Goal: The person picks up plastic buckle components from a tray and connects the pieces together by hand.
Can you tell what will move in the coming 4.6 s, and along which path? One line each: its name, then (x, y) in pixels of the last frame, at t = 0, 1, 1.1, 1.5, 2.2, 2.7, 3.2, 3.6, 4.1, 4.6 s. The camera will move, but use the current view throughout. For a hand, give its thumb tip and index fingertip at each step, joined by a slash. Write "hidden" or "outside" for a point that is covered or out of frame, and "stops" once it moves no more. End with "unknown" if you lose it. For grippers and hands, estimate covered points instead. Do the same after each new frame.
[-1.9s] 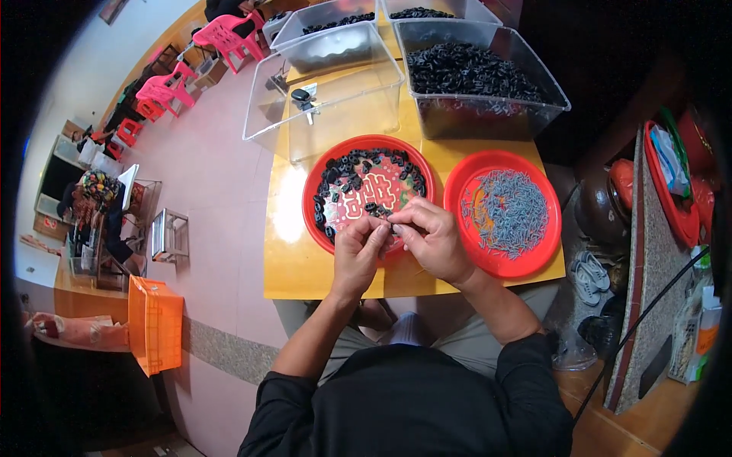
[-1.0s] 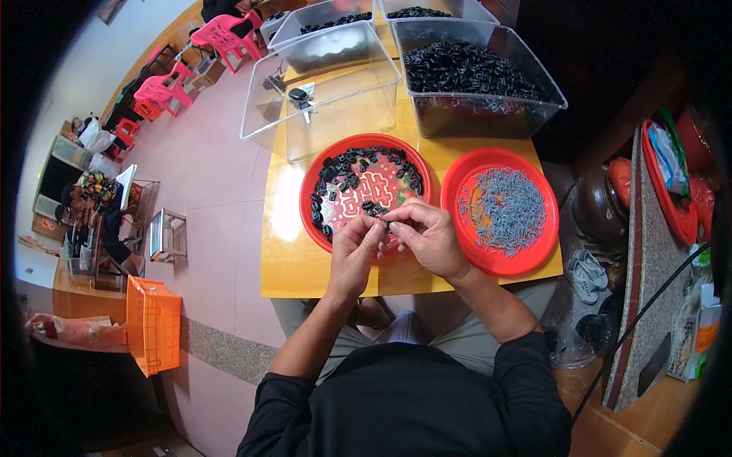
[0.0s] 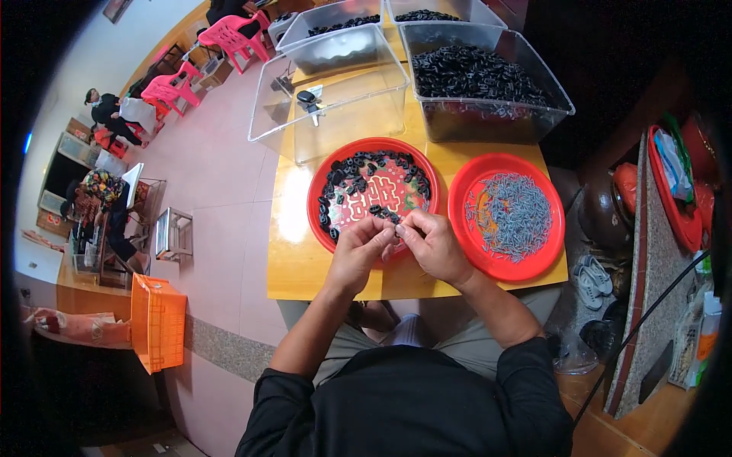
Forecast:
small black plastic buckle insert: (396, 227) (421, 206) (418, 208) (405, 218) (401, 222) (401, 224) (398, 227) (397, 234) (397, 245) (466, 90)
black oval plastic buckle shell: hidden (376, 205) (380, 206) (388, 220) (390, 222) (392, 225) (393, 227) (392, 234) (394, 245) (466, 90)
left hand: (387, 228)/(391, 229) (371, 213)/(366, 206) (376, 214)/(372, 207) (381, 226)/(390, 218) (385, 228)/(392, 221) (387, 229)/(388, 232) (390, 232)/(391, 234) (387, 236)/(386, 236) (390, 249)/(389, 247) (363, 234)/(360, 232)
right hand: (403, 227)/(409, 232) (426, 202)/(426, 205) (425, 204)/(425, 205) (411, 217)/(409, 216) (407, 226)/(406, 222) (406, 228)/(406, 223) (403, 230)/(403, 225) (399, 239)/(391, 225) (397, 253)/(392, 240) (468, 96)/(462, 81)

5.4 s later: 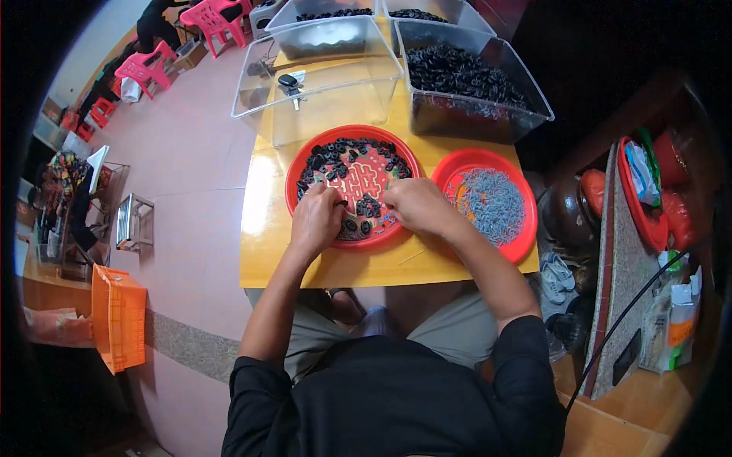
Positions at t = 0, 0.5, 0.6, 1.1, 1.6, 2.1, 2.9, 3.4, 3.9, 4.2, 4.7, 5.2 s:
small black plastic buckle insert: hidden hidden hidden hidden (384, 194) (430, 181) (408, 188) (405, 188) (400, 189) (385, 197) (386, 201) (380, 202)
left hand: (339, 206)/(334, 203) (347, 202)/(338, 197) (352, 208)/(346, 201) (360, 205)/(354, 202) (364, 206)/(362, 206) (373, 199)/(370, 195) (369, 198)/(364, 194) (387, 201)/(379, 194) (378, 195)/(373, 194) (382, 200)/(378, 197) (384, 205)/(380, 202) (371, 198)/(371, 204)
right hand: (395, 205)/(393, 204) (390, 202)/(390, 199) (386, 199)/(386, 195) (379, 198)/(381, 192) (391, 195)/(390, 194) (434, 182)/(433, 179) (410, 190)/(409, 187) (410, 191)/(408, 188) (406, 192)/(401, 188) (390, 198)/(391, 198) stops

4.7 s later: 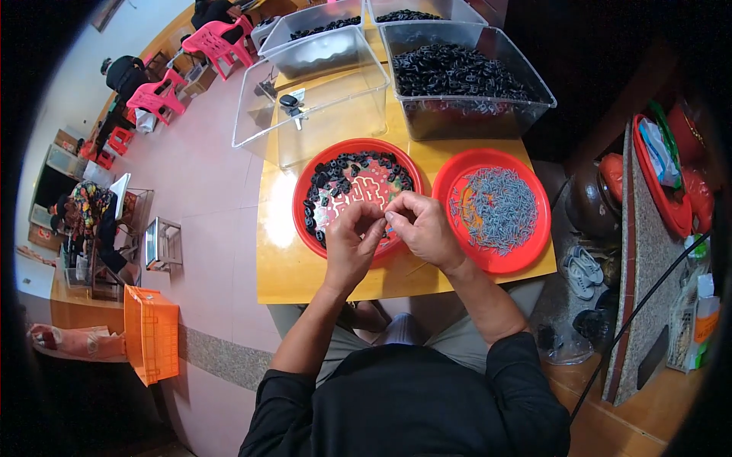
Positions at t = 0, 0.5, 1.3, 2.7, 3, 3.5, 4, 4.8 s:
small black plastic buckle insert: (385, 215) (381, 215) (387, 214) (398, 205) (393, 210) (390, 213) (389, 216) (379, 225)
left hand: (384, 219)/(380, 216) (371, 213)/(372, 218) (377, 217)/(381, 219) (354, 239)/(349, 233) (371, 245)/(363, 233) (365, 229)/(365, 220) (358, 230)/(364, 217) (360, 230)/(369, 232)
right hand: (390, 213)/(390, 215) (388, 216)/(388, 213) (393, 215)/(387, 207) (405, 207)/(400, 200) (400, 213)/(396, 206) (395, 216)/(391, 210) (394, 219)/(389, 212) (385, 227)/(382, 220)

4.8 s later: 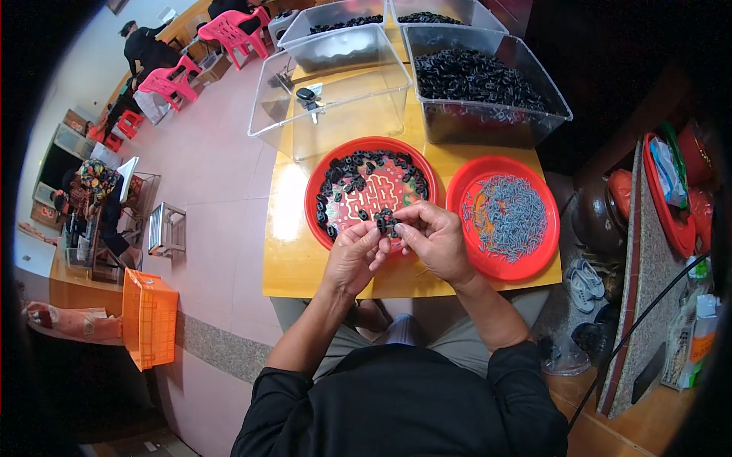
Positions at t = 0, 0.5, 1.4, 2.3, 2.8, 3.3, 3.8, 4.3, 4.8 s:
black oval plastic buckle shell: (382, 226) (384, 229) (394, 236) hidden hidden hidden hidden hidden hidden
small black plastic buckle insert: hidden hidden hidden hidden hidden (388, 216) (401, 216) (429, 204) (444, 195)
left hand: (374, 227)/(382, 231) (378, 232)/(383, 235) (392, 233)/(389, 242) (407, 140)/(406, 135) (372, 220)/(370, 210) (386, 224)/(380, 224) (398, 220)/(395, 221) (388, 215)/(388, 219) (373, 222)/(368, 221)
right hand: (399, 226)/(397, 220) (396, 232)/(392, 225) (400, 243)/(394, 232) (468, 183)/(467, 171) (420, 208)/(418, 201) (395, 216)/(393, 215) (405, 214)/(405, 217) (435, 203)/(434, 202) (448, 195)/(447, 189)

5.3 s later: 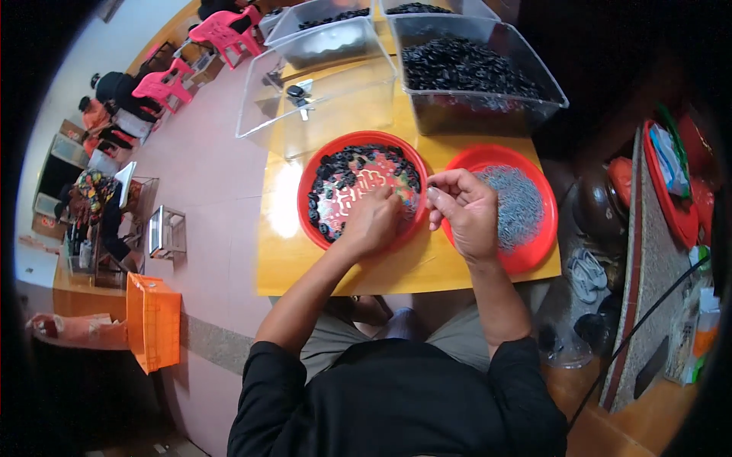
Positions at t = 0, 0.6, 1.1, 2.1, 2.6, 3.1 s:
small black plastic buckle insert: (429, 189) (412, 200) (397, 207) (391, 214) (405, 200) hidden
left hand: (398, 213)/(392, 209) (392, 204)/(392, 203) (380, 207)/(388, 213) (384, 214)/(382, 220) (353, 185)/(363, 186) (357, 213)/(347, 209)
right hand: (431, 191)/(428, 183) (415, 200)/(413, 201) (402, 209)/(402, 215) (395, 218)/(398, 224) (406, 200)/(407, 207) (413, 198)/(413, 198)

